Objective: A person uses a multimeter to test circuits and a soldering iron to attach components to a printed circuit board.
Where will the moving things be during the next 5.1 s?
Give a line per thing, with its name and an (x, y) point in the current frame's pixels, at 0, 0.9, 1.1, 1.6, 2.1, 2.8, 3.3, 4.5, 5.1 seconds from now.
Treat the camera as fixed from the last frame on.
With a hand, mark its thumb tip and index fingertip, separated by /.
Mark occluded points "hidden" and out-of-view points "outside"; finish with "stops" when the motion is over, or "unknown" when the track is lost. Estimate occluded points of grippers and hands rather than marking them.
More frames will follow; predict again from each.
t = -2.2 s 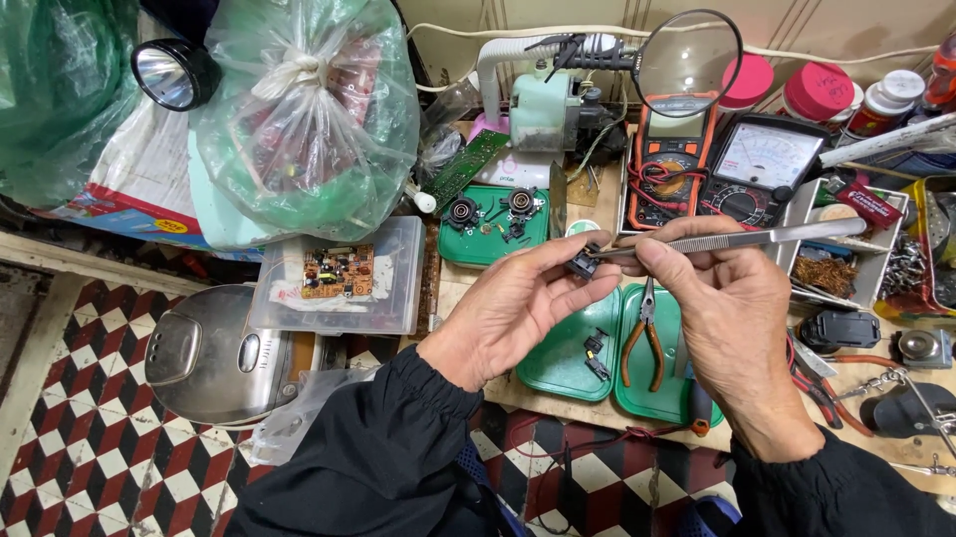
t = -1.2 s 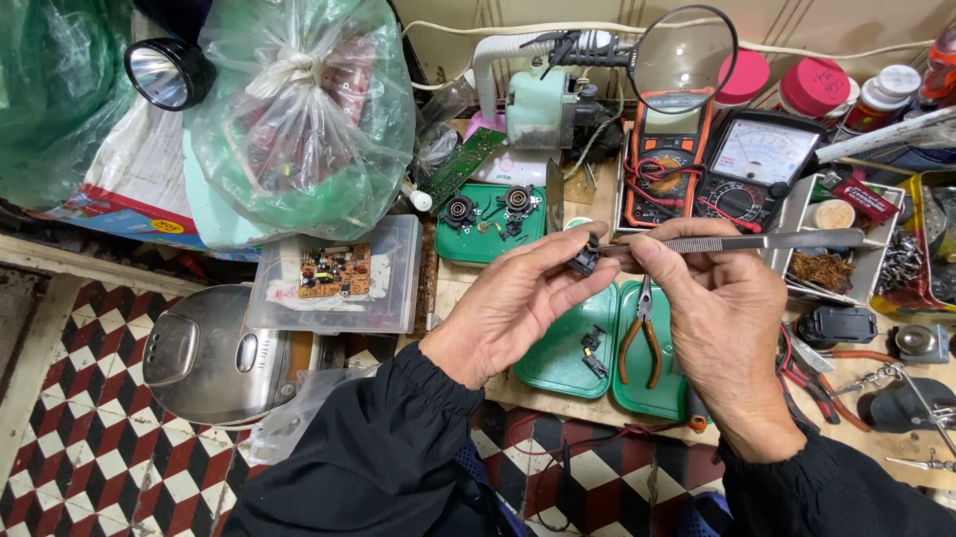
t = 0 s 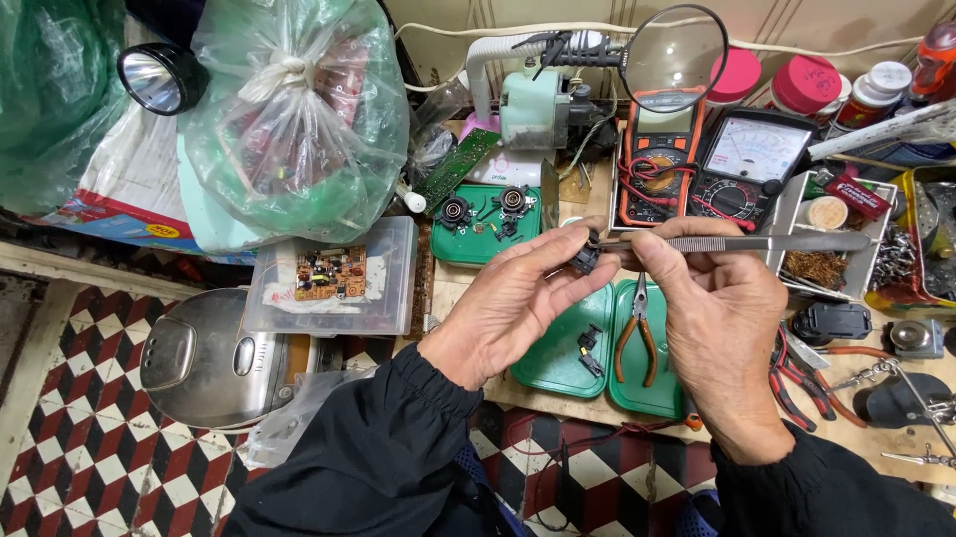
long metal tweezers: (735, 243) (765, 262) (776, 248) (760, 249) (755, 247) (746, 245) (746, 246) (716, 276) (715, 278)
left hand: (582, 233)/(604, 225) (573, 227)/(601, 213) (570, 230)/(597, 217) (567, 227)/(595, 224) (569, 225)/(593, 231) (569, 225)/(597, 224) (570, 223)/(597, 219) (570, 235)/(589, 209) (569, 236)/(594, 208)
right hand: (641, 235)/(649, 236) (674, 237)/(683, 232) (695, 228)/(704, 223) (674, 233)/(685, 225) (667, 233)/(679, 229) (665, 230)/(674, 231) (657, 235)/(675, 233) (629, 257)/(643, 248) (627, 257)/(636, 246)

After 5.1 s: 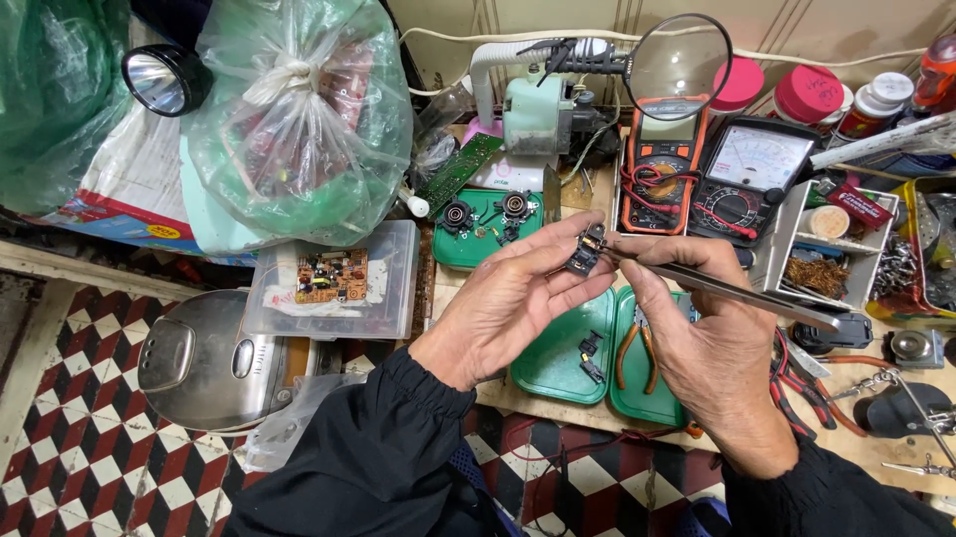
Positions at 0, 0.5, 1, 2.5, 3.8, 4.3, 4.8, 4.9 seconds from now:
small black switch with metal contacts: (586, 251) (587, 250) (591, 251) (615, 246) (607, 249) (598, 248) stops
long metal tweezers: (719, 288) (716, 294) (713, 297) (692, 340) (693, 320) (751, 274) (743, 288) (743, 289)
left hand: (573, 244)/(597, 215) (575, 245)/(598, 213) (577, 247)/(599, 217) (592, 244)/(621, 207) (591, 245)/(614, 212) (576, 238)/(602, 223) (577, 236)/(602, 228) (576, 237)/(591, 231)
right hand: (630, 265)/(640, 255) (629, 265)/(625, 248) (630, 267)/(629, 247) (634, 290)/(638, 271) (624, 272)/(629, 256) (671, 243)/(676, 232) (652, 258)/(657, 244) (652, 261)/(656, 244)

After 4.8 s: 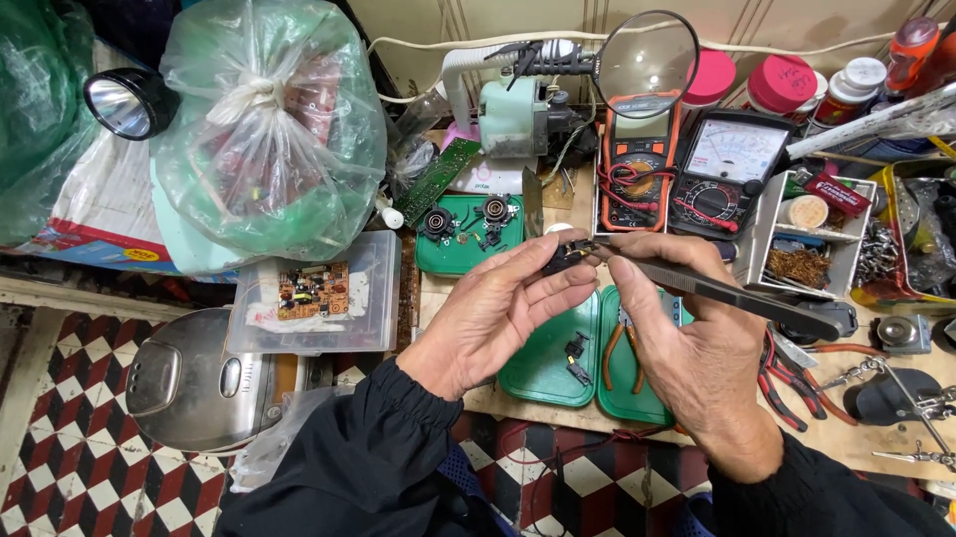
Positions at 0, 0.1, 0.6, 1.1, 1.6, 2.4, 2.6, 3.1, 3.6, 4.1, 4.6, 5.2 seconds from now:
small black switch with metal contacts: (568, 257) (568, 255) (564, 253) (549, 249) (545, 252) (530, 260) (544, 329) (548, 367) (533, 370) stops
long metal tweezers: (711, 289) (712, 290) (698, 278) (690, 278) (681, 283) (684, 257) (653, 275) (662, 316) (638, 336) (633, 363) stops
red multimeter probe: hidden hidden hidden hidden hidden hidden hidden hidden hidden hidden (531, 443) (474, 484)
black multimeter probe: (559, 483) (559, 483) (559, 483) (559, 483) (559, 483) (559, 483) (559, 483) (559, 483) (559, 483) (559, 483) (569, 482) outside
left hand: (548, 242)/(576, 231) (546, 243)/(565, 235) (551, 263)/(572, 234) (556, 264)/(562, 223) (558, 272)/(561, 226) (527, 272)/(539, 237) (540, 333)/(544, 313) (540, 361)/(541, 347) (450, 384)/(468, 384) (535, 412)/(533, 413) (528, 462)/(519, 449) (474, 508)/(467, 465)
right hand: (621, 262)/(625, 248) (620, 265)/(624, 247) (625, 259)/(629, 250) (616, 259)/(618, 249) (608, 262)/(609, 255) (637, 245)/(618, 250) (658, 275)/(650, 274) (665, 339)/(676, 328) (632, 344)/(660, 334) (566, 477)/(570, 475) (567, 497)/(586, 480) outside/(602, 496)

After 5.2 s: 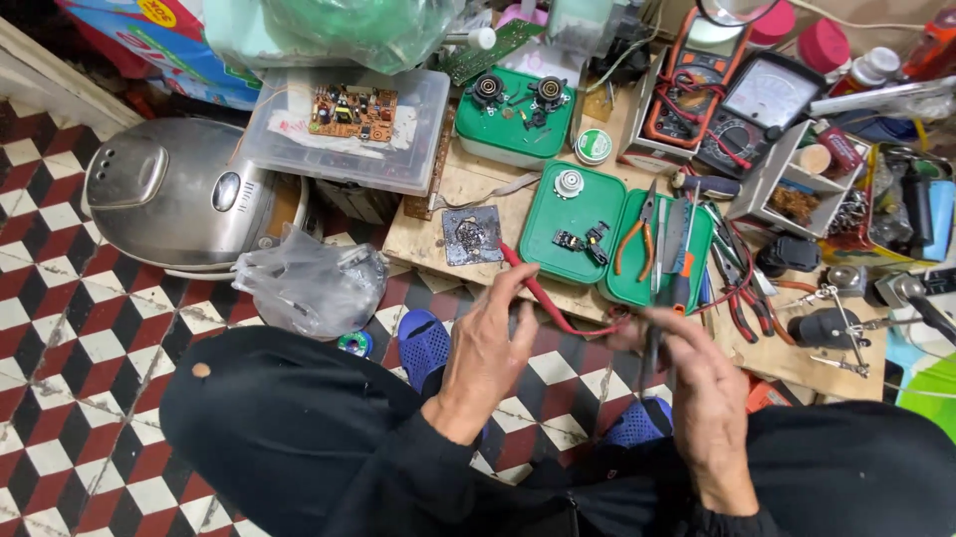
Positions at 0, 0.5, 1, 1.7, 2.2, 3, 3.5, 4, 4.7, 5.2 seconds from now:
red multimeter probe: (533, 286) (490, 255) (517, 260) (548, 256) (517, 253) (503, 247) (509, 239) stops
black multimeter probe: (651, 352) (803, 344) (628, 284) (629, 281) (596, 263) (585, 279) (600, 278) stops
left hand: (525, 310)/(533, 267) (498, 248)/(494, 212) (515, 242)/(543, 257) (554, 245)/(579, 262) (516, 235)/(545, 242) (534, 238)/(529, 231) (534, 233)/(535, 227) stops
right hand: (674, 345)/(644, 313) (804, 322)/(814, 280) (623, 269)/(617, 257) (612, 266)/(623, 255) (582, 251)/(589, 240) (573, 257)/(582, 252) (581, 252)/(584, 245) stops

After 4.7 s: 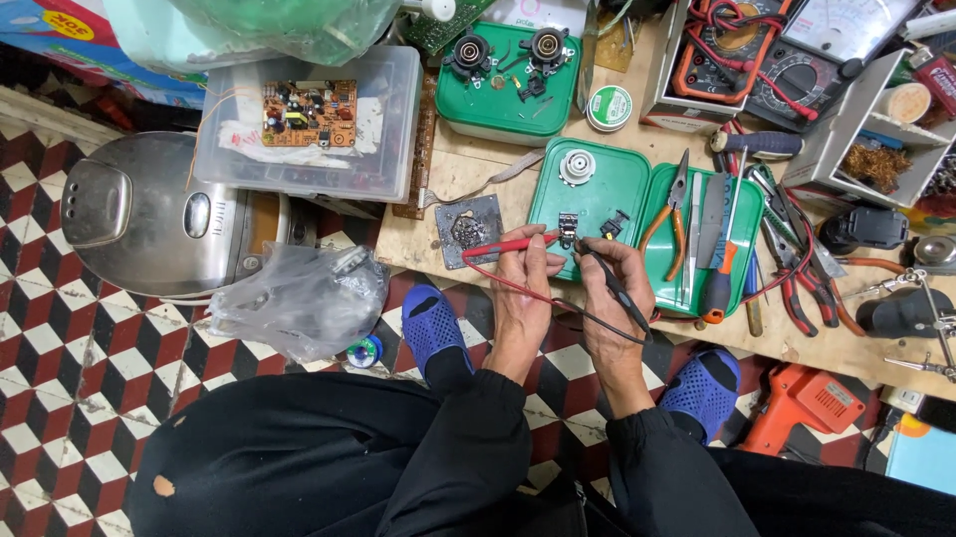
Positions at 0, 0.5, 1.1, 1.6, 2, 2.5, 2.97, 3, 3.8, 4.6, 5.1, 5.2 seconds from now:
red multimeter probe: (511, 245) (509, 245) (510, 243) (512, 243) (511, 244) (506, 245) (511, 244) (511, 244) (512, 254) (525, 272) stops
black multimeter probe: (615, 289) (619, 288) (622, 288) (619, 286) (618, 285) (612, 283) (613, 283) (613, 283) (653, 302) (633, 276) (601, 281) (606, 281)
small black switch with yellow spot: (609, 234) (609, 234) (609, 234) (609, 234) (609, 234) (609, 234) (609, 234) (609, 234) (609, 234) (617, 239) (582, 254) (580, 254)
left hand: (537, 235)/(543, 226) (533, 236)/(541, 226) (534, 237)/(540, 225) (536, 236)/(542, 225) (535, 236)/(542, 226) (534, 239)/(543, 230) (538, 237)/(546, 231) (538, 237)/(546, 231) (537, 246)/(544, 240) (557, 266)/(565, 256) (581, 263)/(577, 262) (589, 265)/(580, 256)
right hand: (590, 255)/(591, 246) (590, 256)/(590, 248) (591, 255)/(591, 248) (588, 254)/(589, 246) (589, 254)/(590, 246) (588, 259)/(586, 250) (589, 257)/(587, 247) (589, 257)/(587, 247) (622, 263)/(622, 257) (622, 259)/(636, 247) (593, 270)/(598, 252) (589, 274)/(592, 250)

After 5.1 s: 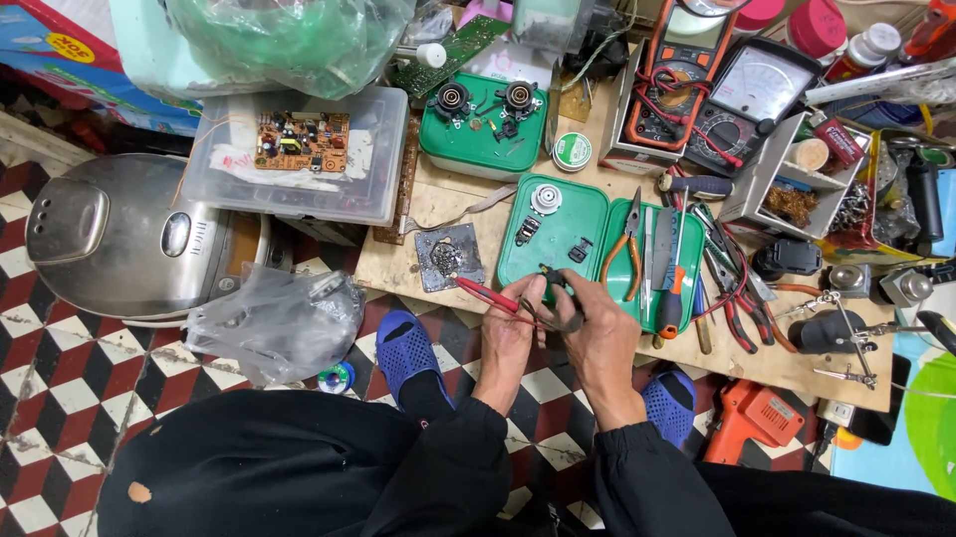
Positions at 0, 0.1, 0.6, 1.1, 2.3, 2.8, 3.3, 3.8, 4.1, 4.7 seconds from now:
red multimeter probe: (491, 295) (494, 296) (495, 303) (500, 302) (500, 304) (501, 305) (506, 308) (506, 309) (505, 311) (560, 368)
black multimeter probe: (565, 298) (569, 298) (617, 315) (629, 315) (629, 323) (627, 322) (627, 327) (627, 327) (624, 325) (647, 353)
small black switch with yellow spot: (547, 277) (545, 277) (547, 285) (557, 286) (557, 286) (556, 285) (562, 281) (564, 280) (563, 277) (609, 310)
left hand: (546, 283)/(543, 284) (554, 284)/(545, 279) (535, 275)/(541, 290) (545, 277)/(547, 281) (544, 277)/(548, 285) (541, 276)/(547, 279) (556, 285)/(558, 264) (555, 285)/(558, 265) (554, 285)/(553, 267) (601, 332)/(605, 299)
right hand: (557, 289)/(561, 272) (554, 292)/(556, 271) (553, 286)/(548, 291) (574, 283)/(560, 295) (556, 288)/(547, 294) (557, 286)/(547, 288) (570, 289)/(571, 268) (569, 289)/(570, 268) (567, 288)/(570, 268) (594, 328)/(584, 324)

